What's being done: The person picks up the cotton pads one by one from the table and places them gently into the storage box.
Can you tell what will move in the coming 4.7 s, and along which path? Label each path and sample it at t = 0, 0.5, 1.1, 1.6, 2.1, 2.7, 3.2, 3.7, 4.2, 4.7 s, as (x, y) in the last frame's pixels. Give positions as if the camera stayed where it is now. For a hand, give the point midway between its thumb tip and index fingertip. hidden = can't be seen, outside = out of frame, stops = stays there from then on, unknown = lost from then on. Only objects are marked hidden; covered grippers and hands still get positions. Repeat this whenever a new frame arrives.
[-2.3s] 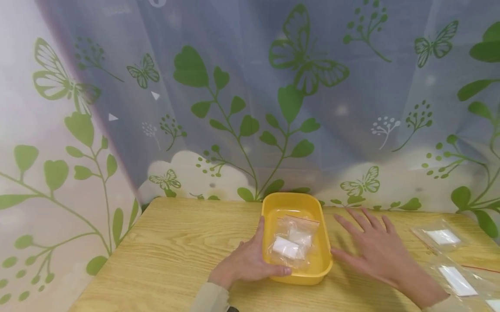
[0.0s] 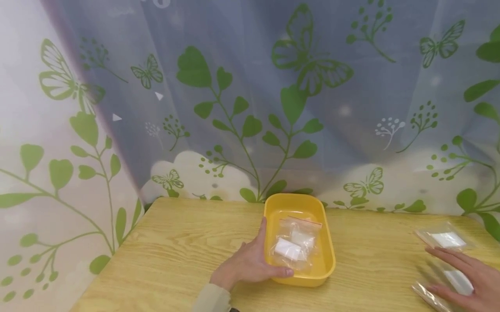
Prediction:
clear zip bag with cotton pad: (455, 282) (455, 282) (456, 285) (454, 283) (433, 273) (415, 264) (398, 257) (382, 245) (364, 233) (340, 221)
right hand: (416, 260) (434, 272) (436, 285) (432, 282) (429, 269) (412, 256) (389, 243) (378, 233) (367, 221) (345, 212)

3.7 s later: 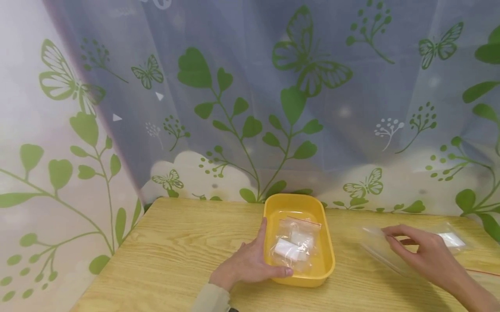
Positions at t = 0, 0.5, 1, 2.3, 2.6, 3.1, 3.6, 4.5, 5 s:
clear zip bag with cotton pad: (381, 245) (363, 233) (340, 222) (305, 217) (301, 221) (297, 229) stops
right hand: (377, 233) (367, 222) (345, 212) (311, 209) (307, 211) (303, 216) (307, 219) (333, 222) (348, 226)

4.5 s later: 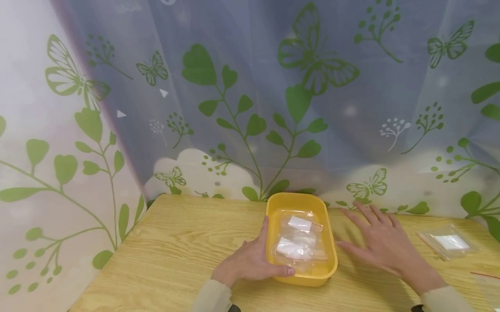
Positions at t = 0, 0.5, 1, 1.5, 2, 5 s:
red-striped zip bag with cotton pad: (493, 297) (493, 297) (493, 297) hidden hidden (466, 282)
right hand: (336, 222) (352, 226) (371, 233) (395, 240) (412, 244) (452, 271)

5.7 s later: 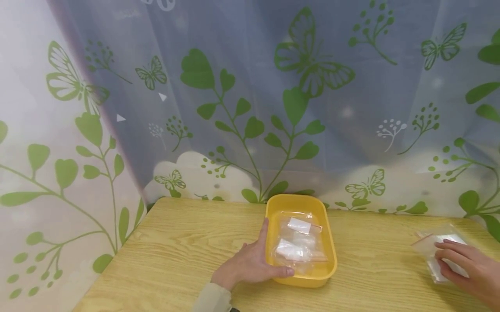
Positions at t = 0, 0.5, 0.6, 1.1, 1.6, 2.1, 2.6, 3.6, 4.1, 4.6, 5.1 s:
red-striped zip bag with cotton pad: (434, 259) (413, 252) (408, 250) (386, 243) (367, 235) (344, 228) (323, 225) (301, 227) (299, 234) stops
right hand: (429, 255) (406, 248) (402, 246) (384, 241) (364, 231) (341, 222) (323, 220) (303, 222) (310, 219) (330, 220) (345, 223)

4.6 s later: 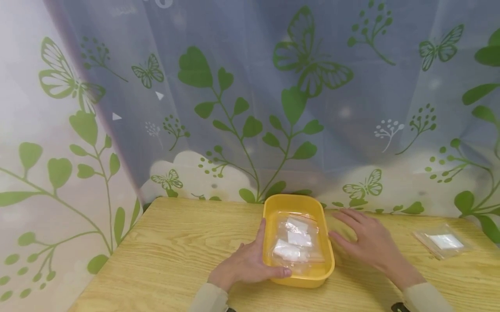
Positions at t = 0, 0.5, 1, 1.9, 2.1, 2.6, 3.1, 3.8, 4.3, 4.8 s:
small zip bag with cotton pad: (445, 241) (445, 241) (445, 241) (445, 241) (445, 241) (445, 241) (445, 241) (440, 246) (438, 246) (434, 246)
right hand: (328, 220) (342, 223) (355, 226) (380, 224) (387, 226) (406, 227) (421, 226) (429, 237) stops

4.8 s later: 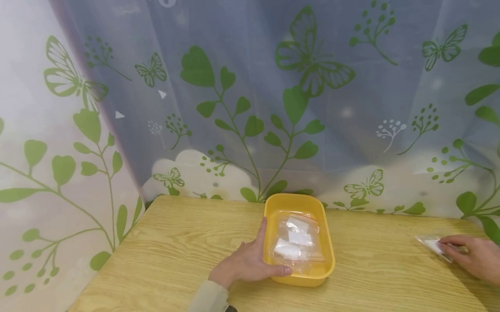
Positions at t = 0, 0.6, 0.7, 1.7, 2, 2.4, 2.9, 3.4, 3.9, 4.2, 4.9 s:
small zip bag with cotton pad: (434, 246) (426, 244) (425, 244) (403, 240) (394, 238) (377, 236) (358, 232) (342, 230) (331, 228) (320, 227) (303, 228)
right hand: (429, 238) (421, 239) (419, 239) (398, 238) (391, 236) (377, 233) (362, 230) (347, 228) (335, 225) (324, 223) (308, 228)

